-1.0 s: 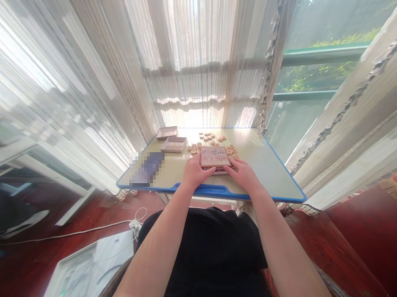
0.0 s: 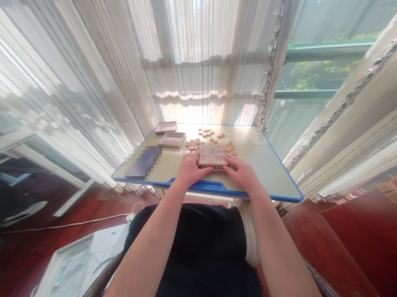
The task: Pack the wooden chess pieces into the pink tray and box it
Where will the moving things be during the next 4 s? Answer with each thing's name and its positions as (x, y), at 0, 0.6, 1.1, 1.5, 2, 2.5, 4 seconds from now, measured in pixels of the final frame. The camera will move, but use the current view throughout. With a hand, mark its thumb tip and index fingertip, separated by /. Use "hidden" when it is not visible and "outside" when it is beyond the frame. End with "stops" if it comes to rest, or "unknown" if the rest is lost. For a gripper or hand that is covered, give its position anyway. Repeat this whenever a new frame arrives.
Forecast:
brown chess box with printed lid: (212, 157) (212, 157) (212, 157) (213, 158) (215, 166) (217, 168) (255, 187)
left hand: (212, 169)/(203, 152) (212, 167)/(204, 153) (214, 169)/(204, 154) (215, 164)/(203, 155) (214, 163)/(204, 153) (212, 162)/(208, 152) (249, 202)/(247, 184)
right hand: (225, 167)/(223, 156) (225, 166)/(223, 156) (225, 167)/(223, 157) (224, 165)/(224, 161) (230, 170)/(225, 162) (219, 180)/(224, 163) (253, 206)/(263, 186)

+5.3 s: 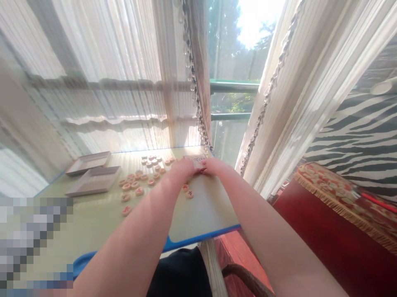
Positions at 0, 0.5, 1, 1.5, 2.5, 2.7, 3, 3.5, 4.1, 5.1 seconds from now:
brown chess box with printed lid: (198, 163) (195, 152) (195, 151) (195, 150) (190, 150) stops
pink tray: (95, 181) (95, 181) (95, 181) (95, 181) (95, 181) (95, 181) (95, 181) (93, 181) (137, 160) (167, 173)
pile of round wooden chess pieces: (149, 176) (149, 176) (149, 176) (149, 176) (146, 174) (146, 175) (142, 176) stops
left hand: (202, 169)/(192, 168) (197, 155)/(188, 157) (198, 152)/(189, 153) (186, 151)/(182, 147) (161, 175)/(158, 166) (153, 171)/(154, 162) (133, 170)/(119, 163) (125, 179)/(124, 176) (140, 170)/(148, 166) (138, 170)/(146, 164)
right hand: (203, 174)/(202, 169) (204, 157)/(203, 153) (205, 157)/(204, 152) (204, 156)/(206, 148) (163, 173)/(163, 169) (163, 166)/(162, 169) (169, 156)/(167, 167) (160, 167)/(162, 176) (169, 157)/(167, 160) (170, 160)/(169, 158)

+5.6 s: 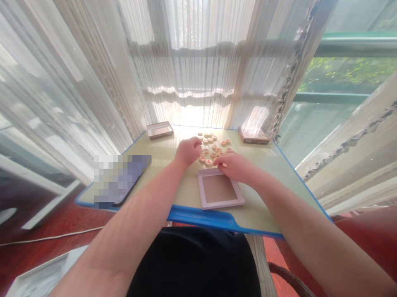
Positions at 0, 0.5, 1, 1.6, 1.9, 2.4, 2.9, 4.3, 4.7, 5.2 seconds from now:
left hand: (197, 147)/(201, 146) (212, 160)/(206, 161) (221, 172)/(210, 169) (211, 153)/(208, 158) (207, 150)/(207, 152) (201, 144)/(200, 141) (195, 149)/(200, 142) (197, 149)/(205, 148) (191, 152)/(198, 152) (199, 152)/(196, 149)
right hand: (221, 165)/(212, 166) (234, 166)/(234, 162) (234, 167)/(236, 165) (238, 162)/(240, 165) (234, 166)/(238, 166) (225, 157)/(228, 144) (225, 156)/(226, 147) (222, 158)/(220, 156) (215, 171)/(213, 172) (211, 164)/(210, 167)

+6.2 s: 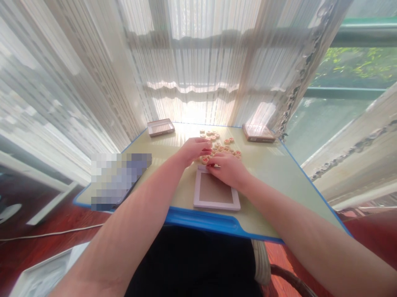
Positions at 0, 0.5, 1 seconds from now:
left hand: (213, 145)/(212, 144) (219, 152)/(220, 148) (219, 150)/(220, 147)
right hand: (210, 166)/(208, 168) (218, 156)/(215, 149) (222, 155)/(218, 149)

